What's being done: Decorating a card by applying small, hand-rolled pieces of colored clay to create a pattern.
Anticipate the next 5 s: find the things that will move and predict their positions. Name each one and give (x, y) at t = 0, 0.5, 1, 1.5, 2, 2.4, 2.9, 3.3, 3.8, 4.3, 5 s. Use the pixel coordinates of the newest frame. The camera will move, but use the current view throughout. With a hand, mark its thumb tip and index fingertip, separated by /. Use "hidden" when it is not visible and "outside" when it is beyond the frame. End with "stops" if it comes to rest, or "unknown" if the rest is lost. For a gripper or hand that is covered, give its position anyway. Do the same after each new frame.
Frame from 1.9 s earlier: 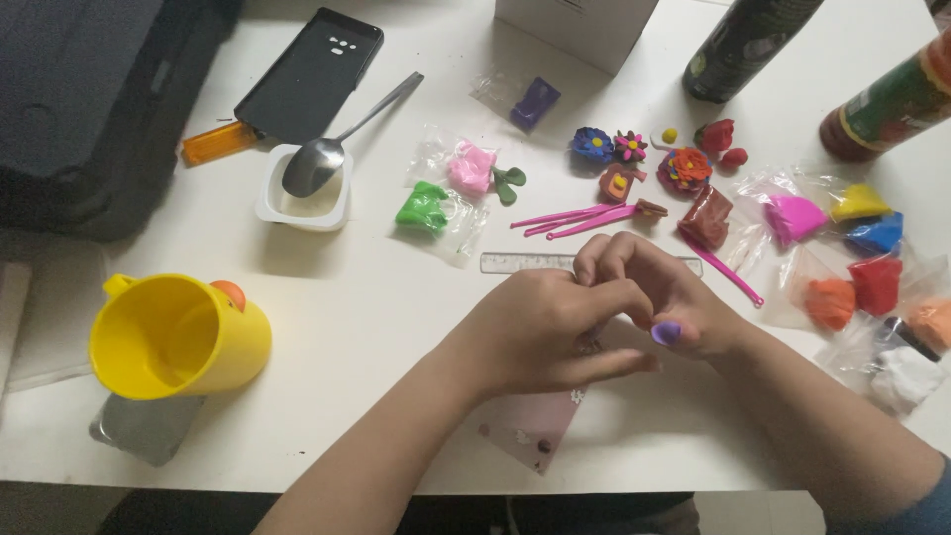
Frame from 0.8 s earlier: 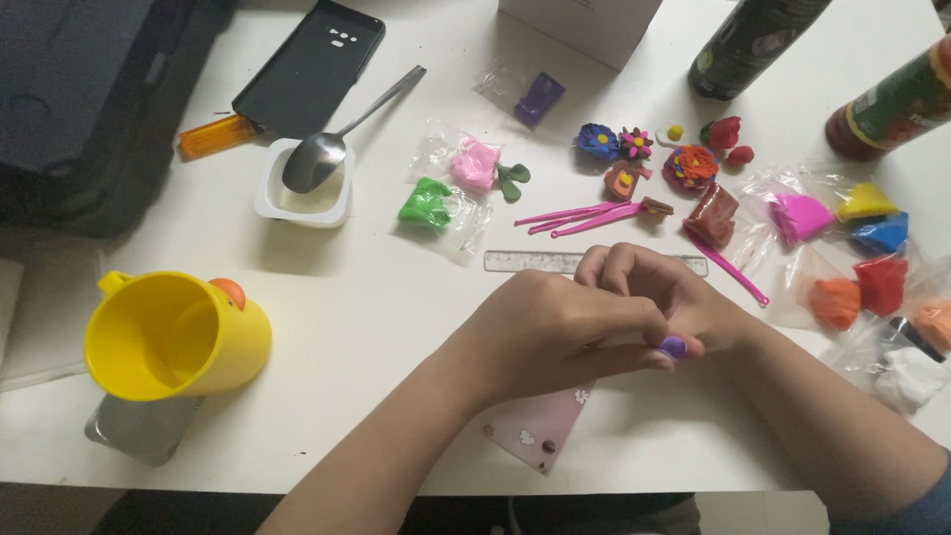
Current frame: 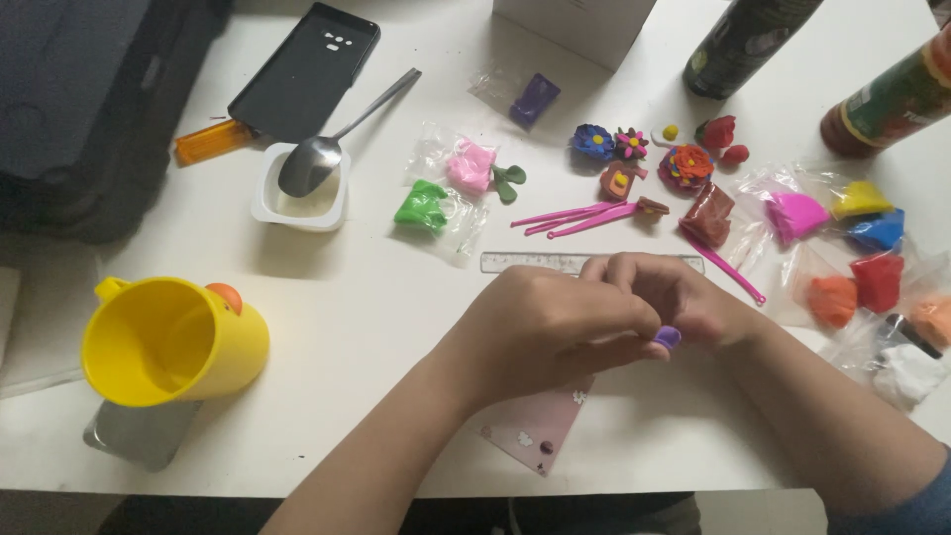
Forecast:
small purple clay petal: (667, 337) (646, 295) (629, 276) (646, 250) (635, 263) (639, 283) (604, 358) (577, 416) (573, 411) (570, 405) (595, 366)
left hand: (656, 353)/(640, 336) (610, 305)/(615, 302) (610, 303)/(597, 278) (581, 331)/(573, 306) (589, 344)/(569, 333) (589, 336)/(567, 331) (611, 279)/(618, 301) (553, 281)/(547, 276) (530, 445)/(523, 441) (528, 444)/(520, 441) (546, 426)/(547, 380)
right hand: (711, 328)/(632, 313) (666, 303)/(645, 293) (644, 276)/(638, 279) (664, 253)/(658, 259) (654, 267)/(645, 270) (665, 282)/(652, 286) (660, 281)/(648, 288) (642, 348)/(640, 332) (594, 434)/(567, 404) (586, 413)/(581, 396) (618, 382)/(612, 360)

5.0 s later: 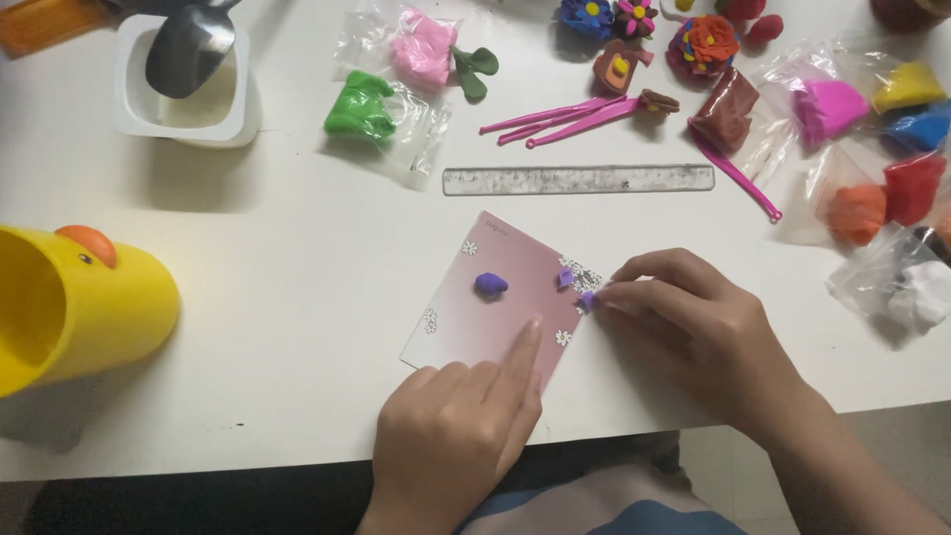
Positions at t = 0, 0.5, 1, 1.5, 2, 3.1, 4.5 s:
small purple clay petal: (587, 300) (584, 295) (582, 294) (584, 299) (580, 291) (576, 280) (584, 281)
left hand: (526, 375)/(527, 322) (554, 372)/(528, 315) (556, 374)/(530, 311) (559, 376)/(534, 313) (569, 340)/(548, 289) (563, 303)/(540, 257) (578, 297)/(559, 278)
right hand: (613, 318)/(607, 293) (592, 320)/(601, 281) (585, 313)/(591, 283) (599, 320)/(600, 276) (593, 313)/(595, 290) (612, 291)/(606, 268) (618, 285)/(613, 260)

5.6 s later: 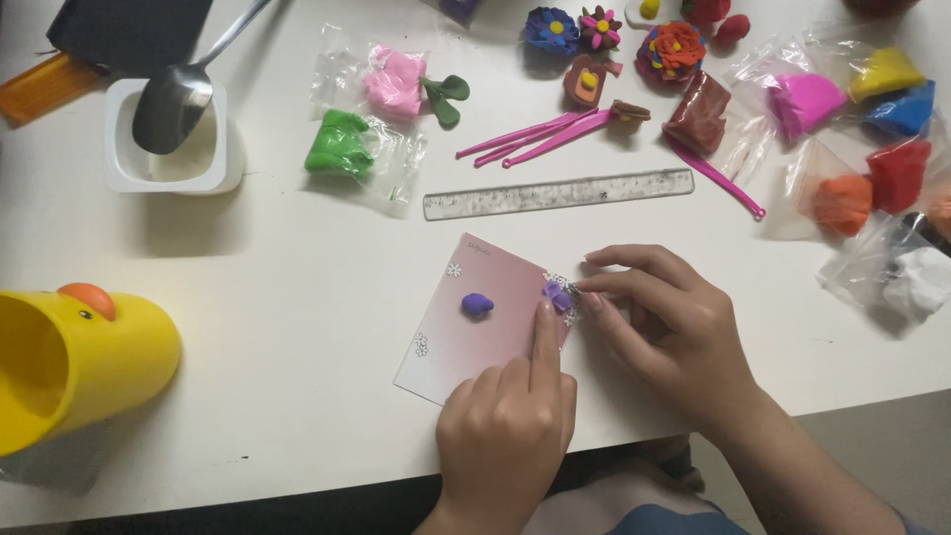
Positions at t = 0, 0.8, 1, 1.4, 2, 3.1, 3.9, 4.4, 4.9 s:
small purple clay petal: hidden (520, 393) (516, 376) (505, 332) hidden hidden (528, 186) (527, 198) (536, 183)
left hand: (554, 365)/(542, 304) (542, 386)/(495, 287) (540, 445)/(459, 294) (522, 334)/(434, 180) (472, 167)/(479, 98) (504, 192)/(524, 199) (471, 184)/(481, 187) (525, 227)/(496, 201) (502, 221)/(491, 211)
right hand: (596, 303)/(587, 284) (601, 327)/(597, 293) (544, 430)/(535, 393) (538, 319)/(528, 304) (593, 163)/(586, 159) (551, 217)/(561, 212) (576, 164)/(532, 183) (566, 171)/(530, 195) (572, 166)/(543, 180)

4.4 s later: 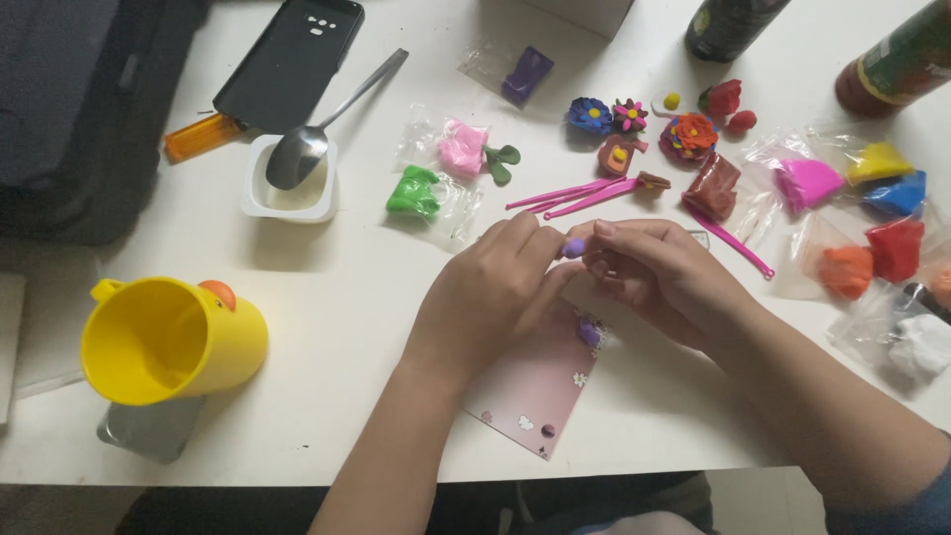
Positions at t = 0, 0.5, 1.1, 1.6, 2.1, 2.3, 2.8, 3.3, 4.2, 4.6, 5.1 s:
small purple clay petal: (574, 247) (581, 235) hidden hidden (629, 233) (674, 218) (637, 274) (623, 284) (622, 286) (614, 273) (588, 253)
left hand: (574, 265)/(553, 245) (557, 259)/(549, 251) (469, 223)/(470, 259) (501, 211)/(521, 231) (543, 231)/(558, 207) (558, 240)/(583, 222) (576, 265)/(596, 269) (607, 292)/(610, 293) (605, 290)/(602, 297) (598, 281)/(603, 291) (574, 257)/(576, 268)
right hand: (606, 227)/(576, 244) (611, 224)/(587, 233) (609, 222)/(596, 240) (615, 220)/(606, 250) (654, 200)/(603, 200) (680, 186)/(584, 171) (637, 228)/(539, 205) (622, 248)/(530, 217) (617, 251)/(527, 223) (613, 235)/(555, 227) (605, 273)/(606, 233)

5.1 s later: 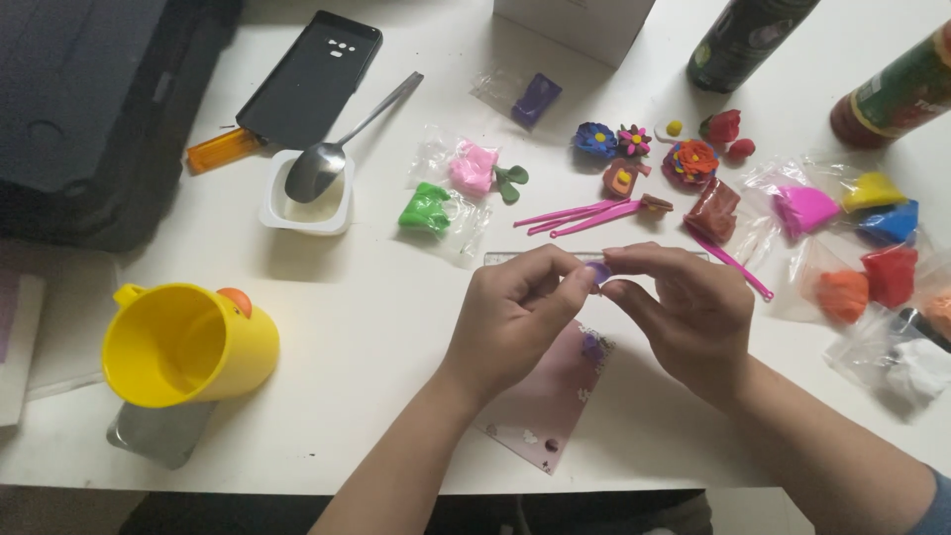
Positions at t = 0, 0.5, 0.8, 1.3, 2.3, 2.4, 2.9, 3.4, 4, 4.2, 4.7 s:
right hand: (612, 293)/(614, 255) (609, 289)/(613, 260) (613, 288)/(613, 262) (615, 286)/(614, 264) (609, 288)/(606, 265) (606, 289)/(602, 268) (603, 290)/(597, 275) (605, 285)/(593, 270) (608, 283)/(593, 269) (605, 287)/(594, 273) (605, 286)/(601, 266)

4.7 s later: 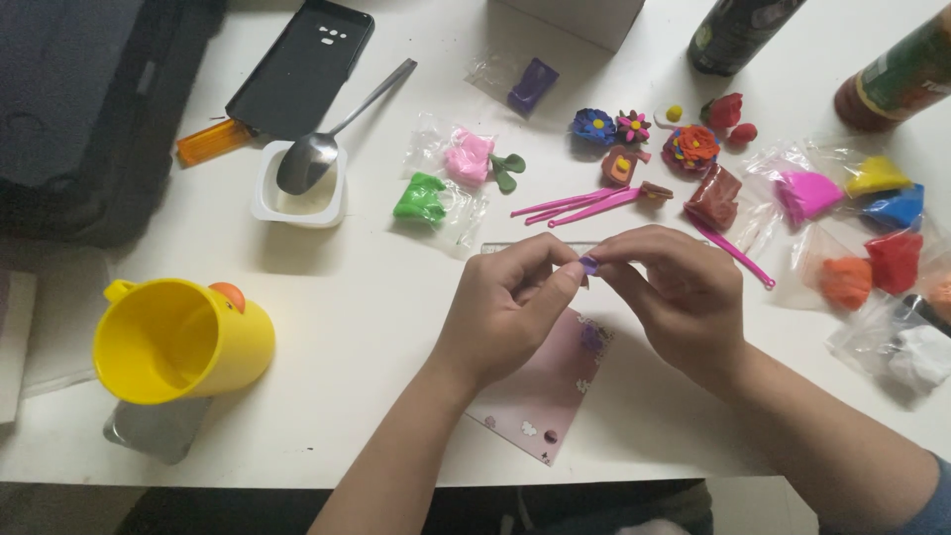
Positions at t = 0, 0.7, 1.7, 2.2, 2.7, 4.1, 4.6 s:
small purple clay petal: (588, 265) (586, 265) (584, 272) (588, 275) (585, 273) (582, 295) (591, 337)
left hand: (577, 273)/(575, 279) (581, 274)/(583, 273) (568, 281)/(577, 274) (574, 280)/(577, 283) (574, 281)/(574, 281) (573, 292)/(566, 301) (585, 340)/(573, 336)
right hand: (602, 275)/(598, 254) (603, 275)/(598, 249) (603, 277)/(595, 250) (598, 285)/(594, 261) (604, 283)/(597, 262) (671, 264)/(656, 234) (704, 261)/(685, 238)

